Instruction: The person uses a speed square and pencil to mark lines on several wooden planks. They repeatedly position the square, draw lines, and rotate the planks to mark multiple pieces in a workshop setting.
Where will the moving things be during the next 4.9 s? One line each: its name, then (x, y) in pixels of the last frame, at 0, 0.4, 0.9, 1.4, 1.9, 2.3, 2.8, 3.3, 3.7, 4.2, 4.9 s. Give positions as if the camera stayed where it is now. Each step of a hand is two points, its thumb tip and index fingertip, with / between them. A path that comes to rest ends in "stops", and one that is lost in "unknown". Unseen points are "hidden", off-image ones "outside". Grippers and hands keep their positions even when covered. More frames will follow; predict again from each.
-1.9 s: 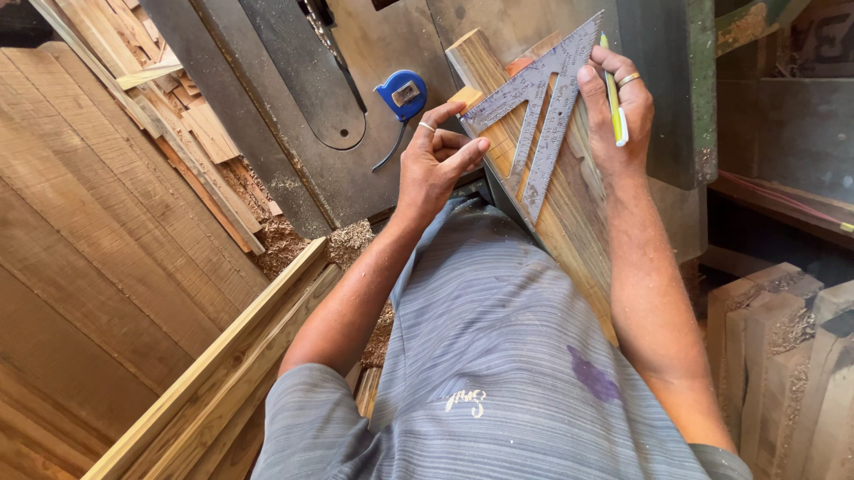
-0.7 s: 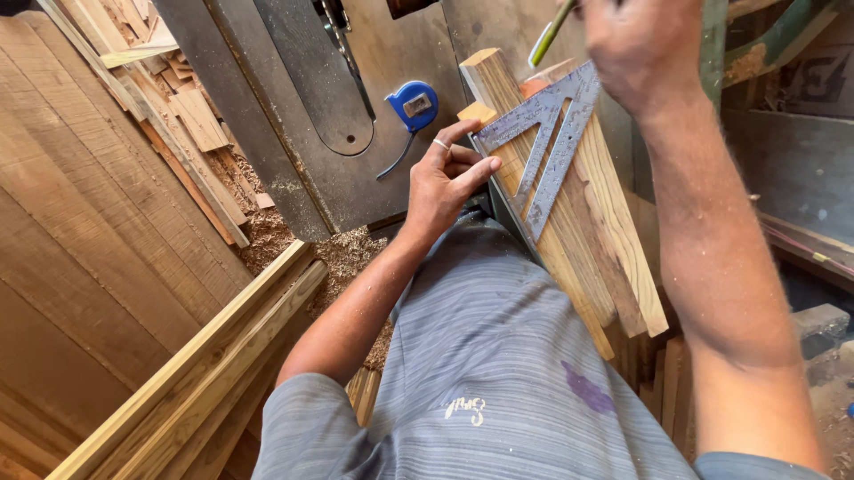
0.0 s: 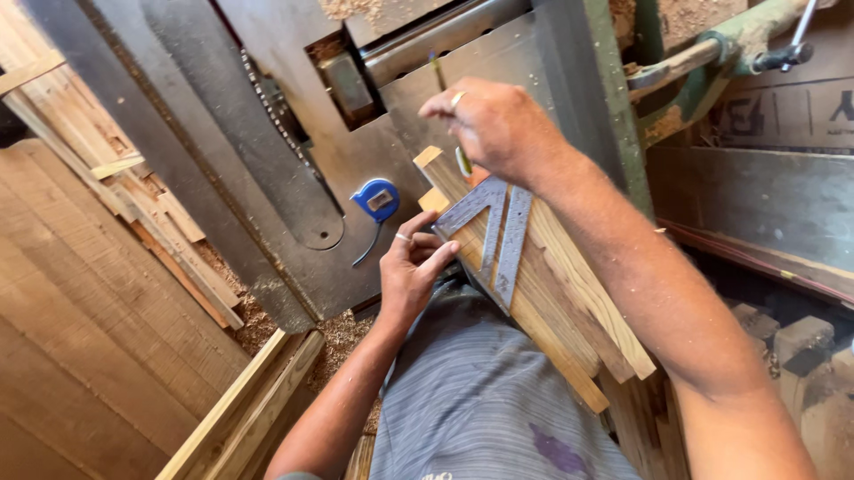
metal speed square: (491, 227) (494, 226) (495, 228) (496, 217) (496, 217) (492, 231) (501, 256) (499, 219) (498, 222) (489, 228) (514, 231)
yellow and white pen: (448, 113) (441, 100) (454, 113) (480, 84) (493, 126) (504, 167) (476, 189) (554, 134) (532, 165) (528, 181) (654, 299)
left hand: (454, 248)/(434, 215) (456, 250)/(434, 219) (457, 251)/(436, 218) (455, 250)/(435, 218) (457, 250)/(434, 216) (457, 247)/(437, 236) (455, 245)/(443, 246) (453, 244)/(441, 245) (453, 243)/(440, 244) (451, 244)/(439, 246) (471, 253)/(458, 252)
right hand: (454, 125)/(432, 118) (451, 132)/(433, 116) (462, 131)/(440, 118) (479, 91)/(461, 84) (501, 127)/(487, 102) (478, 183)/(473, 183) (460, 204)/(457, 199) (526, 150)/(525, 155) (515, 162)/(524, 167) (495, 189)/(496, 188) (641, 279)/(643, 276)

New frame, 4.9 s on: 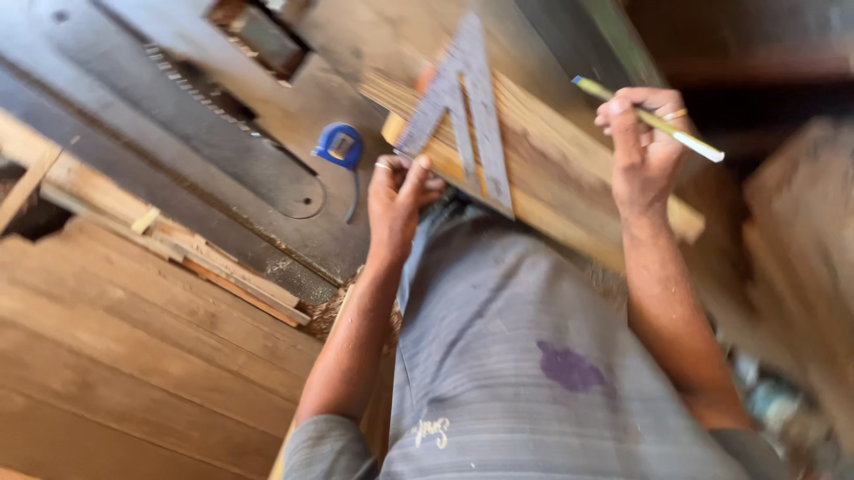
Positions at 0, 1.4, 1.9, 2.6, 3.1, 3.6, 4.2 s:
metal speed square: (460, 117) (554, 154) (572, 152) (581, 154) (578, 149) stops
yellow and white pen: (649, 119) (617, 229) (612, 207) (602, 197) stops
left hand: (422, 159)/(415, 165) (592, 121)/(588, 91) (538, 177)/(613, 94) (531, 186)/(604, 122) (537, 183)/(595, 120) (546, 183)/(598, 116) (538, 186)/(587, 121)
right hand: (622, 102)/(627, 98) (569, 236)/(611, 212) (565, 218)/(605, 193) (555, 213)/(596, 184) (548, 210)/(593, 179) stops

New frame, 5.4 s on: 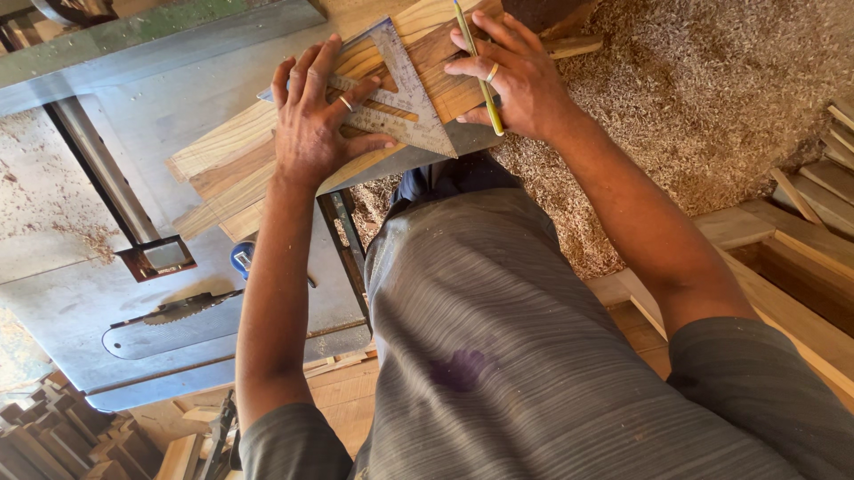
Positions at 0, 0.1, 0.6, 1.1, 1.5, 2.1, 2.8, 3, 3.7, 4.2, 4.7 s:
metal speed square: (384, 93) (384, 94) (379, 85) (365, 78) (357, 78) (360, 75) (359, 72) (360, 72) stops
yellow and white pen: (479, 68) (479, 68) (479, 65) (480, 65) (466, 66) (477, 111) (489, 151) (511, 59) (464, 47) stops
left hand: (396, 150)/(375, 85) (396, 149)/(375, 85) (409, 166)/(384, 83) (411, 140)/(409, 102) (408, 141)/(404, 100) (406, 133)/(406, 97) (404, 130)/(406, 93) (409, 133)/(410, 107) (420, 131)/(417, 120) stops
right hand: (462, 127)/(450, 69) (462, 127)/(450, 69) (463, 126)/(451, 66) (464, 124)/(450, 63) (448, 47)/(434, 41) (443, 94)/(444, 94) (465, 135)/(459, 131) (480, 39)/(471, 40) (450, 35)/(439, 27) (441, 35)/(433, 24) (438, 37)/(429, 25)

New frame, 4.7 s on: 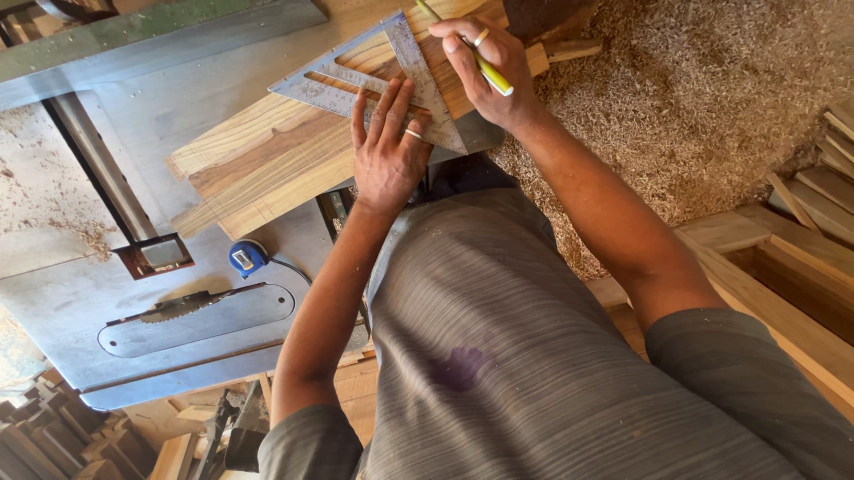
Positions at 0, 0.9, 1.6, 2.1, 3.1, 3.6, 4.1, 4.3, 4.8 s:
metal speed square: (374, 73) (374, 74) (374, 72) (371, 72) (398, 81) (395, 92) stops
yellow and white pen: (467, 48) (454, 42) (470, 40) (540, 149) (559, 121) (544, 112) (527, 100) (487, 59) (492, 141)
left hand: (423, 132)/(424, 117) (425, 123)/(422, 113) (421, 123)/(422, 113) (431, 139)/(421, 114) (341, 47)/(335, 49) (341, 56)/(333, 54) (375, 90)/(330, 55) (393, 114)/(343, 45) (394, 107)/(347, 42)
right hand: (449, 39)/(439, 28) (441, 30)/(432, 27) (447, 30)/(442, 29) (517, 142)/(502, 137) (547, 105)/(533, 97) (524, 97)/(511, 84) (509, 84)/(502, 77) (461, 53)/(452, 36) (471, 139)/(461, 119)

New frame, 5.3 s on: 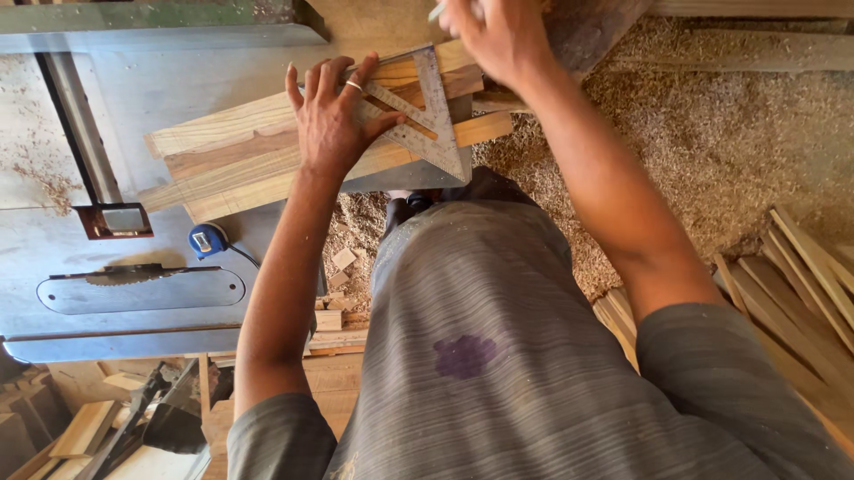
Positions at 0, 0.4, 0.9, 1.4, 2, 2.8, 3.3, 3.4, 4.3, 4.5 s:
metal speed square: (406, 109) (409, 111) (412, 127) (254, 163) (217, 231) (357, 168) (329, 164) stops
yellow and white pen: (438, 12) (516, 194) (580, 164) (563, 142) (457, 148) (381, 135) (338, 139) (338, 141) (340, 132) (341, 132)
left hand: (404, 127)/(372, 58) (407, 126)/(379, 59) (380, 87)/(364, 89) (229, 217)/(242, 208) (253, 268)/(244, 266) (372, 216)/(399, 219) (364, 209)/(389, 205) (363, 208)/(388, 204) (353, 212)/(381, 208) (353, 212)/(380, 208)
right hand: outside/(444, 5) (503, 190)/(494, 185) (571, 150)/(556, 146) (546, 127)/(543, 130) (429, 141)/(427, 131) (362, 148)/(355, 129) (329, 152)/(319, 138) (327, 155)/(315, 139) (327, 152)/(323, 133) (328, 151)/(324, 132)

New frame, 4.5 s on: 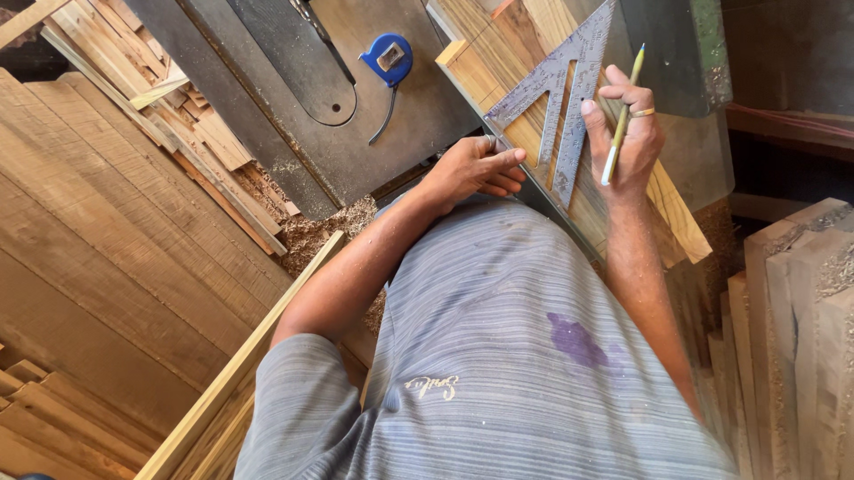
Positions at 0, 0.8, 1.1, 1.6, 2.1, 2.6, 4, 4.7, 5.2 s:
yellow and white pen: (622, 115) (617, 112) (585, 51) (589, 35) (576, 48) outside (628, 62) (604, 81) (603, 81)
right hand: (589, 103)/(609, 92) (579, 92)/(572, 83) (528, 70)/(534, 73) (534, 57)/(544, 64) (531, 54)/(547, 64) (589, 10)/(597, 23) (616, 35)/(616, 22) (589, 56)/(598, 57) (587, 56)/(595, 59)

